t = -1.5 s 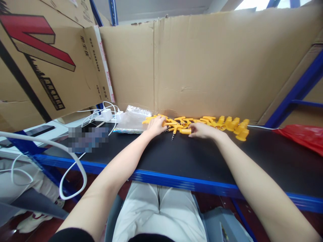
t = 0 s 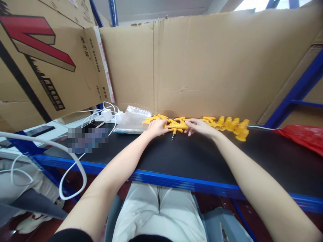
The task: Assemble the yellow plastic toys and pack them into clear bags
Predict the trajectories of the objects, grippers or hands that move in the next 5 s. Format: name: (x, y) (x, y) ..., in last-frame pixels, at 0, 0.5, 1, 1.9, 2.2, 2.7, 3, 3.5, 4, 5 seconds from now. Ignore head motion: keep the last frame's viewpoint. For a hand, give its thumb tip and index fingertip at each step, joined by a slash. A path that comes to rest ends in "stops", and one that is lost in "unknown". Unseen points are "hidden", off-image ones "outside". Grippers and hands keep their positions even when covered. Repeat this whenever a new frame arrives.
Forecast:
yellow plastic corkscrew sleeve: (182, 126) (182, 126) (182, 126) (180, 125) (180, 125) (180, 125) (180, 125) (180, 124) (224, 114) (213, 126)
yellow T-handle with metal screw: (170, 126) (169, 126) (169, 126) (169, 126) (170, 125) (169, 125) (169, 125) (168, 123) (215, 108) (207, 121)
left hand: (167, 129)/(166, 126) (166, 129)/(166, 126) (166, 129)/(165, 126) (166, 128)/(165, 125) (166, 128)/(165, 125) (165, 129)/(165, 125) (166, 128)/(165, 125) (169, 127)/(168, 119) (167, 127)/(169, 119) (168, 128)/(170, 123)
right hand: (185, 122)/(183, 125) (184, 124)/(185, 129) (183, 130)/(182, 122) (184, 126)/(183, 127) (183, 123)/(184, 128) (183, 124)/(182, 128) (182, 127)/(181, 123) (185, 125)/(185, 121) (217, 116)/(224, 111) (217, 125)/(213, 123)

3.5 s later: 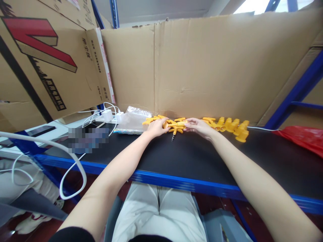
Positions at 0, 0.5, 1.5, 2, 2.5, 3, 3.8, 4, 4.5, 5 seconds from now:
yellow plastic corkscrew sleeve: (181, 124) (224, 115) (213, 127) (212, 128) (212, 128) hidden hidden hidden hidden hidden
yellow T-handle with metal screw: (168, 124) (215, 109) (207, 122) (207, 122) (207, 122) hidden hidden hidden hidden hidden
yellow plastic corkscrew sleeve: (242, 136) (242, 136) (242, 136) (254, 140) (233, 138) (215, 136) (194, 133) (193, 133) (190, 130) (190, 127)
left hand: (169, 128)/(168, 119) (168, 128)/(170, 120) (168, 129)/(170, 124) (168, 132)/(179, 131) (174, 138)/(179, 133) (174, 135)/(173, 129) (171, 134)/(168, 133) (169, 134)/(168, 133) (169, 131)/(167, 128) (169, 129)/(167, 127)
right hand: (185, 126)/(185, 122) (217, 117)/(224, 112) (217, 126)/(213, 124) (236, 124)/(242, 117) (233, 129)/(247, 127) (210, 132)/(207, 131) (193, 135)/(193, 130) (192, 134)/(192, 129) (192, 134)/(192, 130) (191, 131)/(191, 128)

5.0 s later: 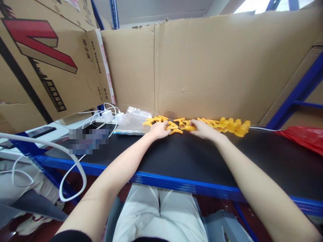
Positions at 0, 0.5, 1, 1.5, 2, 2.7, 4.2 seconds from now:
yellow plastic corkscrew sleeve: (191, 128) (185, 126) (183, 125) stops
right hand: (192, 132)/(191, 129) (187, 127)/(183, 123) (186, 128)/(186, 122) (186, 128)/(185, 122) (186, 128)/(184, 121) (185, 128)/(185, 123) (185, 124)/(186, 130)

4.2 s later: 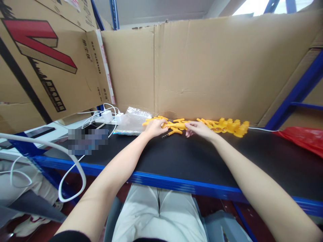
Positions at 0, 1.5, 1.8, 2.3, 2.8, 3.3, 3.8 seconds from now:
yellow plastic corkscrew sleeve: (181, 126) (181, 126) (181, 126) (180, 127) (181, 126) (182, 124) (219, 120)
yellow T-handle with metal screw: (170, 125) (169, 126) (169, 126) (169, 127) (169, 126) (168, 123) (207, 116)
left hand: (168, 127)/(167, 125) (167, 129)/(167, 126) (166, 129)/(166, 125) (166, 129)/(166, 126) (167, 129)/(167, 125) (169, 126)/(168, 118) (168, 127)/(172, 121)
right hand: (184, 124)/(185, 130) (183, 127)/(182, 129) (182, 133)/(181, 121) (183, 131)/(182, 124) (183, 132)/(182, 124) (184, 129)/(183, 121) (216, 123)/(221, 119)

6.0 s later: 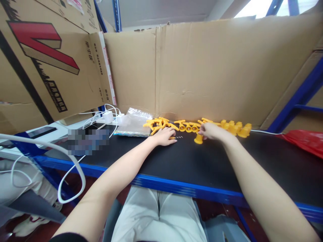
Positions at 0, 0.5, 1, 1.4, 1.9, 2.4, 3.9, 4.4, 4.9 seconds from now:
yellow plastic corkscrew sleeve: (199, 138) (186, 135) (190, 131) (189, 131) (184, 129) (183, 130) (185, 127) (182, 127) (182, 126)
yellow T-handle with metal screw: (172, 138) (166, 138) (167, 136) (169, 134) (170, 129) (171, 129) (172, 127) stops
left hand: (176, 141)/(175, 137) (170, 137)/(164, 137) (165, 137)/(164, 135) (167, 134)/(166, 132) (168, 133)/(169, 127) (169, 132)/(168, 129) (168, 130)/(169, 125) (167, 130)/(167, 124) (167, 130)/(167, 124)
right hand: (200, 134)/(202, 135) (183, 132)/(188, 134) (192, 134)/(189, 131) (192, 133)/(188, 130) (184, 133)/(181, 128) (184, 132)/(180, 127) (189, 121)/(188, 133) (186, 127)/(186, 127) (185, 125)/(185, 127)

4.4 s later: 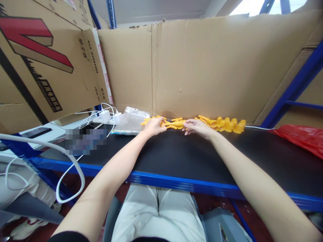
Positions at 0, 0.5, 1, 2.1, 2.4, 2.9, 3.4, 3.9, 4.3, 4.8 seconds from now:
yellow plastic corkscrew sleeve: (179, 124) (179, 124) (181, 124) (179, 124) (179, 124) (178, 124) (178, 123) (183, 119) (228, 114) (220, 122)
yellow T-handle with metal screw: (167, 124) (167, 124) (169, 124) (167, 125) (167, 125) (166, 124) (166, 124) (167, 116) (218, 107) (212, 115)
left hand: (165, 128)/(165, 122) (165, 128)/(164, 122) (166, 127)/(166, 122) (165, 128)/(164, 123) (164, 128)/(164, 123) (164, 128)/(164, 124) (164, 126)/(164, 122) (163, 124)/(163, 114) (163, 125)/(164, 118) (162, 126)/(164, 122)
right hand: (183, 125)/(183, 125) (182, 123)/(182, 125) (184, 121)/(185, 127) (182, 128)/(181, 122) (182, 128)/(181, 122) (182, 128)/(182, 122) (181, 127)/(182, 122) (186, 123)/(188, 117) (221, 116)/(228, 111) (219, 126)/(221, 120)

